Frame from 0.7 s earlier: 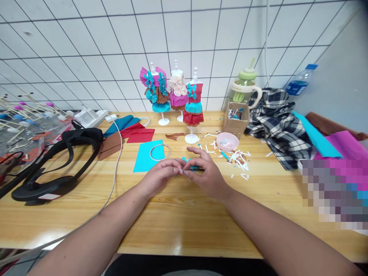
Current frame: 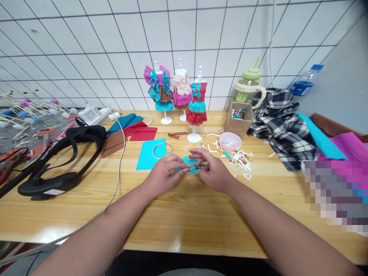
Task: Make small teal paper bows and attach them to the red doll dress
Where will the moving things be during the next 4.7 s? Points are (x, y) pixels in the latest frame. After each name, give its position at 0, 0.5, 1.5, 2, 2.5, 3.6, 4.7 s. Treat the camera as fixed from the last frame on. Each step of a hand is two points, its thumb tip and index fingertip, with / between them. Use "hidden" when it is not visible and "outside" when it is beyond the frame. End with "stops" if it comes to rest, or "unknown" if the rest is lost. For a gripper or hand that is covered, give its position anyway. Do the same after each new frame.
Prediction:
black thread snips: (196, 166) (196, 166) (198, 167) (198, 161) (205, 160) stops
small teal paper bow piece: (187, 163) (187, 163) (187, 163) (181, 165) (186, 168) (186, 168) (189, 172)
small teal paper square: (194, 162) (194, 162) (194, 162) (196, 160) (200, 157) stops
left hand: (189, 171)/(191, 171) (187, 168)/(188, 168) (191, 157)/(197, 152) (180, 171)/(181, 167) (183, 172)/(183, 169) (184, 177)/(187, 178) (184, 176)/(186, 177)
right hand: (197, 171)/(190, 155) (200, 161)/(198, 162) (209, 157)/(207, 155) (205, 163)/(206, 162) (192, 175)/(191, 176) stops

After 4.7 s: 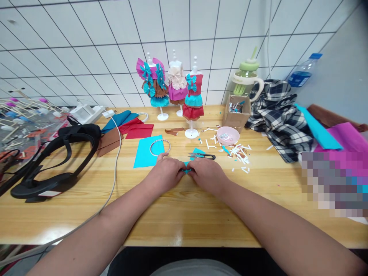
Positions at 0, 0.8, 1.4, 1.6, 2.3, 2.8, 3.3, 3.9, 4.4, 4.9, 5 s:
black thread snips: (203, 156) (203, 156) (203, 156) (203, 156) (203, 156) (203, 156) (202, 156) (201, 156) (201, 158) (199, 160) (189, 157)
small teal paper bow piece: (187, 168) (186, 170) (187, 170) (187, 170) (188, 167) (186, 167) (186, 168) (191, 161) (197, 172) stops
left hand: (182, 172)/(185, 173) (184, 171)/(185, 173) (184, 170)/(186, 173) (183, 170)/(187, 171) (184, 170)/(185, 171) (187, 170)/(189, 167) (184, 168)/(186, 170) (183, 164)/(184, 167) (191, 172)/(193, 173) stops
right hand: (191, 171)/(189, 172) (190, 170)/(190, 173) (190, 170)/(190, 172) (191, 170)/(190, 171) (190, 170)/(189, 170) (192, 166)/(191, 168) (191, 165)/(189, 163) (210, 152)/(207, 150) (209, 154)/(207, 156) stops

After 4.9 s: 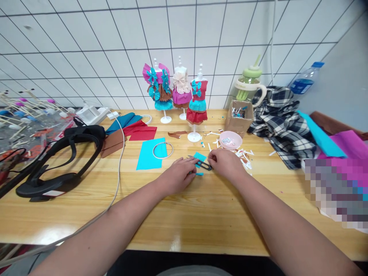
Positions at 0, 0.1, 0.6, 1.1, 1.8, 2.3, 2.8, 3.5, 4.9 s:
black thread snips: (202, 164) (192, 160) stops
small teal paper bow piece: (199, 174) (199, 173) (191, 162) (190, 161) (192, 162) (190, 157) (195, 177) (186, 174) (190, 166)
left hand: (195, 175)/(196, 177) (193, 173)/(195, 175) (190, 159)/(189, 161) (190, 160)/(189, 162) (191, 161)/(191, 163) (187, 156)/(187, 158) (185, 174)/(195, 177) (187, 174)/(188, 177) (191, 161)/(192, 166)
right hand: (212, 159)/(211, 161) (214, 158)/(212, 160) (194, 161)/(195, 162) (191, 162)/(193, 164) (193, 159)/(194, 164) (193, 160)/(192, 160) (193, 173)/(193, 172) (194, 173)/(196, 177) (192, 168)/(191, 164)

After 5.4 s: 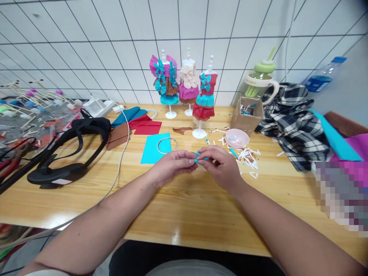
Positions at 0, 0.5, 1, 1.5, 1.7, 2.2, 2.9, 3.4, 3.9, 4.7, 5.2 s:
black thread snips: (197, 157) (197, 157) (197, 157) (197, 157) (202, 160) (206, 150) (204, 154) (197, 160) (197, 159) (206, 165) (211, 156)
small teal paper bow piece: (197, 159) (197, 159) (195, 160) (192, 165) (188, 166) (191, 152) (189, 148) (194, 154) stops
small teal paper square: (200, 155) (200, 155) (200, 155) (200, 155) (200, 155) (202, 144) stops
left hand: (196, 162)/(196, 160) (193, 161)/(194, 160) (197, 164)/(196, 164) (196, 166)/(196, 168) (192, 168)/(193, 169) (192, 154)/(190, 157) (189, 150)/(187, 151) (194, 155)/(193, 157) (195, 156)/(194, 158) (193, 154)/(197, 153) (189, 150)/(196, 149)
right hand: (199, 162)/(198, 156) (199, 160)/(198, 156) (199, 164)/(193, 156) (199, 167)/(196, 166) (200, 166)/(200, 163) (211, 157)/(205, 147) (203, 160)/(198, 159) (198, 159)/(196, 170) (197, 159)/(196, 170) (199, 153)/(199, 163) (198, 156)/(199, 159)

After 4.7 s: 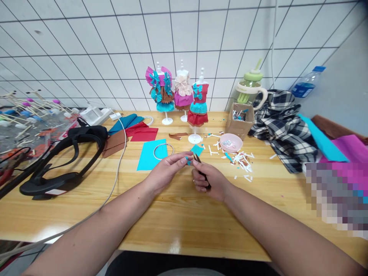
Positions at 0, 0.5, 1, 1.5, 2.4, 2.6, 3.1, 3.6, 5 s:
black thread snips: (201, 170) (206, 161) (204, 161) (205, 163) (190, 166) (192, 166) (192, 163) hidden hidden
left hand: (188, 160)/(192, 158) (184, 156)/(191, 155) (190, 164)/(188, 168) (191, 166)/(192, 164) (189, 161)/(186, 163) (190, 163)/(188, 165) (189, 161)/(189, 161) (189, 160)/(187, 159) (193, 165)/(188, 164)
right hand: (194, 159)/(195, 168) (193, 162)/(195, 164) (191, 165)/(192, 165) (194, 165)/(193, 165) (191, 165)/(192, 174) (191, 165)/(194, 175) (193, 163)/(196, 173) (198, 166)/(197, 162) (193, 165)/(193, 165)

